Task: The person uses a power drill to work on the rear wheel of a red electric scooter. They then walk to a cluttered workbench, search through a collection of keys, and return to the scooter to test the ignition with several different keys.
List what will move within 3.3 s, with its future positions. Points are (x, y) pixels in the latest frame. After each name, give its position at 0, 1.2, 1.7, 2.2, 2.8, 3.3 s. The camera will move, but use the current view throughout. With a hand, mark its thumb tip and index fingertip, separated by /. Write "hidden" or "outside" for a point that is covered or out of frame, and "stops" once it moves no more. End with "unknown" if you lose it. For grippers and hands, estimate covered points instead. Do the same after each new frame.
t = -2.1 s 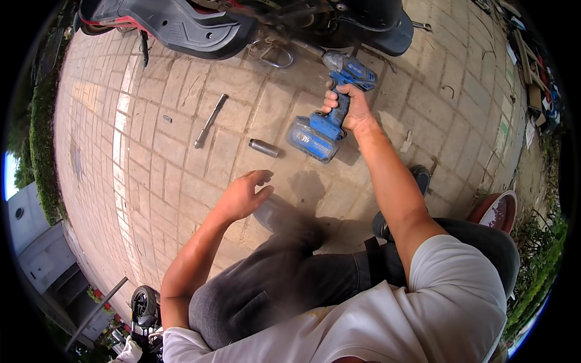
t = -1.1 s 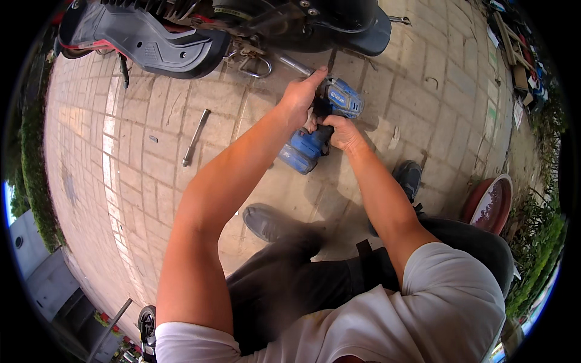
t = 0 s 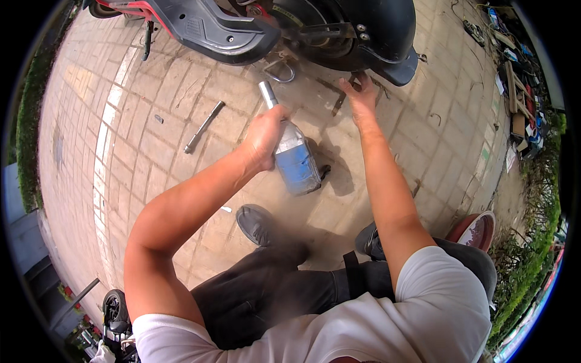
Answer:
blue cordless impact driver: (292, 154) (302, 144) stops
left hand: (288, 110)/(291, 118) (284, 102)/(290, 110) (285, 103)/(291, 112) (285, 104)/(290, 119) (70, 50)/(83, 50) unknown
right hand: (340, 80)/(348, 72) (295, 54)/(297, 57) (294, 58)/(292, 64) (317, 79)/(317, 85) (350, 89)/(350, 78) (362, 76)/(346, 70)

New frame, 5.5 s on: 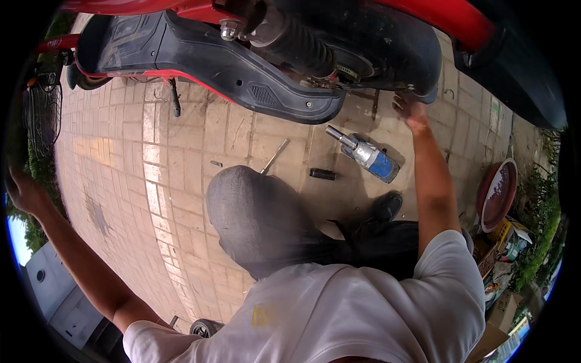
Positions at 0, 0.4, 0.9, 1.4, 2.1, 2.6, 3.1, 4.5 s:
blue cordless impact driver: (370, 158) (371, 156) (384, 159) (496, 198) (538, 263) hidden hidden hidden
long metal socket extension: (275, 156) (277, 153) (339, 169) (281, 164) outside hidden hidden hidden
dark deep socket: (322, 173) (322, 173) (327, 172) (306, 213) (227, 339) outside hidden outside
left hand: (43, 148)/(41, 140) (269, 170)/(260, 162) (315, 175)/(315, 166) (270, 179)/(261, 174) outside unknown
right hand: (404, 94)/(400, 90) (381, 169)/(380, 143) (385, 173)/(387, 155) (493, 207)/(493, 192) (526, 274)/(527, 275) (557, 226)/(555, 224) unknown

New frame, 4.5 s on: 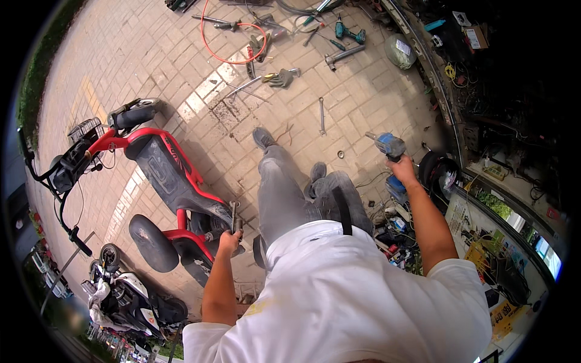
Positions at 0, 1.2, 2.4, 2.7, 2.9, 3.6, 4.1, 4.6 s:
blue cordless impact driver: (391, 150) (314, 78) stops
long metal socket extension: (233, 218) (252, 80) hidden hidden hidden hidden hidden hidden
small black tape roll: (341, 154) (341, 156) (346, 172) (346, 180) (354, 168) (319, 116) (353, 94) (441, 128)
red-handled wire brush: (251, 62) (251, 62) (253, 55) (266, 57) (262, 41) hidden hidden hidden
left hand: (243, 230)/(240, 237) (253, 76)/(249, 77) (259, 66)/(257, 63) (256, 48)/(253, 48) (248, 30)/(246, 30) outside (223, 12)/(220, 18) (288, 28)/(284, 30)
right hand: (386, 160)/(390, 157) (343, 158)/(347, 167) (344, 184)/(345, 185) (345, 189)/(347, 191) (351, 178)/(351, 180) (322, 133)/(324, 137) (352, 113)/(355, 122) (425, 131)/(424, 134)

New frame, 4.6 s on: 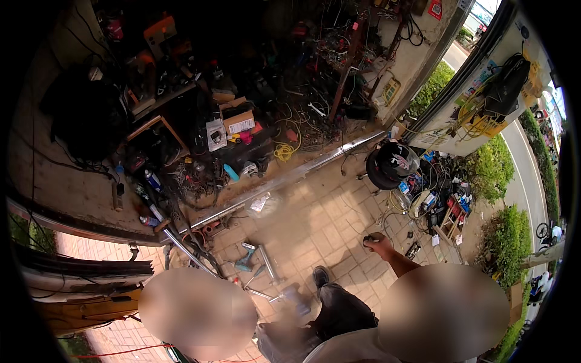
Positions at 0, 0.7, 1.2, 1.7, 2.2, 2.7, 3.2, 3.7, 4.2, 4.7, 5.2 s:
small black tape roll: (369, 240) (350, 7) hidden hidden hidden hidden hidden hidden hidden hidden hidden
left hand: (262, 348)/(263, 349) (250, 249)/(251, 251) (263, 253)/(265, 257) (257, 235)/(258, 237) (246, 226)/(247, 229) (263, 245)/(265, 249) (254, 234)/(254, 237) (268, 236)/(270, 240) (269, 226)/(269, 230) (271, 236)/(267, 236) (270, 241)/(270, 243)
right hand: (366, 242)/(367, 237) (349, 12)/(350, 2) outside outside outside outside outside outside outside outside outside

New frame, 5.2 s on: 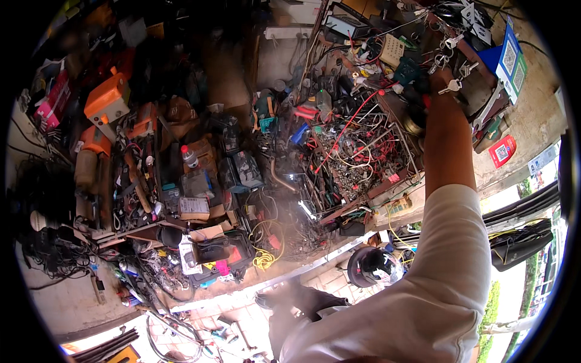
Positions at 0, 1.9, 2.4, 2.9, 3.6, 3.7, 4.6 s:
right hand: (432, 71)/(436, 70) (342, 245)/(326, 189) unknown

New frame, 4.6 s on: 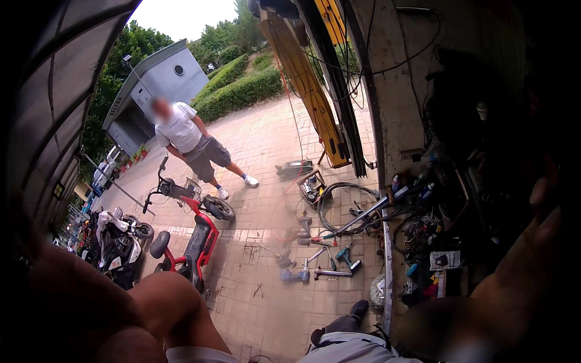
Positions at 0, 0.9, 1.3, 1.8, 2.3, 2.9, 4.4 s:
wooden-handled hammer: (502, 206) (502, 206) (502, 206) (497, 207) (494, 194) stops
right hand: (461, 291)/(533, 256) (477, 273)/(484, 269) (494, 216)/(498, 218) (497, 202)/(497, 207) (507, 213)/(507, 213) (487, 215)/(487, 216) (482, 221)/(486, 212)

